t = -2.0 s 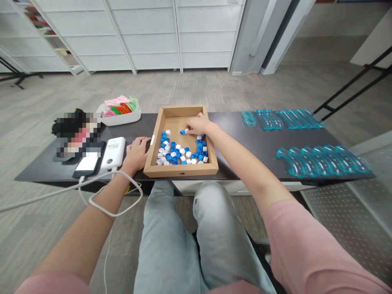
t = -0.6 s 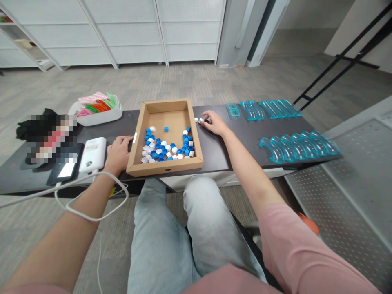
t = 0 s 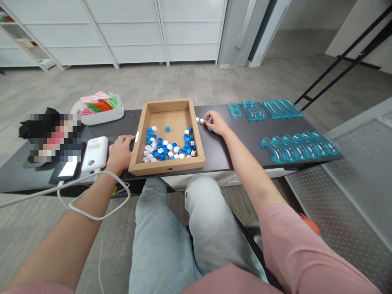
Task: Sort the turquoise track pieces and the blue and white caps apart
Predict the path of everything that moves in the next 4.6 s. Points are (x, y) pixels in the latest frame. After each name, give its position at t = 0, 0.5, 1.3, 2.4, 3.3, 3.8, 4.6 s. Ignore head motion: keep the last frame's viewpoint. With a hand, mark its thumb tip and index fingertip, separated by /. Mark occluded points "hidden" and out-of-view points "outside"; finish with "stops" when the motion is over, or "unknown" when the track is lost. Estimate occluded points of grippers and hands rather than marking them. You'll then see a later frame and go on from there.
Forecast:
blue cap: (168, 129) (168, 129) (168, 127) (205, 135) stops
right hand: (204, 124)/(204, 120) (204, 124)/(203, 117) (167, 131)/(164, 130) (199, 125)/(198, 123) (204, 113)/(203, 108) (189, 127)/(185, 126) (182, 135)/(181, 130)

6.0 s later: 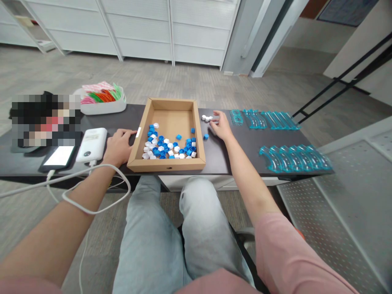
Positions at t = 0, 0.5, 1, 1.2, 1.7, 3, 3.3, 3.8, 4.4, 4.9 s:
blue cap: (193, 131) (196, 124) (200, 115) (207, 129) (204, 136) stops
blue cap: (179, 137) (179, 137) (179, 137) (179, 137) (179, 137) (208, 134) (207, 131) (208, 136) stops
right hand: (209, 122)/(210, 112) (183, 133)/(181, 129) (196, 117)/(198, 114) (203, 128)/(207, 127) (204, 125)/(205, 127) (209, 137)/(208, 131) (209, 135)/(205, 129) (209, 136)/(209, 134) (212, 140)/(209, 133) (199, 130)/(198, 128)

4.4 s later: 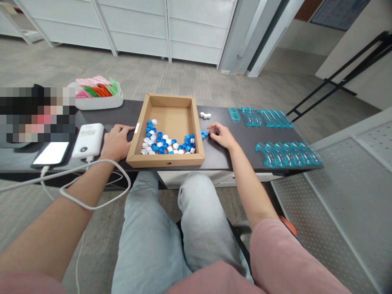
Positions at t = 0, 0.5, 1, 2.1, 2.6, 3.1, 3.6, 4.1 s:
blue cap: hidden hidden (173, 134) (215, 133) (213, 133) (210, 134) hidden hidden
small bunch of blue caps: hidden hidden hidden hidden hidden (166, 141) (177, 123) (210, 115)
right hand: (210, 136)/(208, 130) (197, 126)/(197, 124) (174, 136)/(169, 134) (215, 130)/(216, 129) (171, 132)/(168, 129) (167, 142)/(159, 142) (173, 121)/(173, 122) (205, 115)/(205, 115)

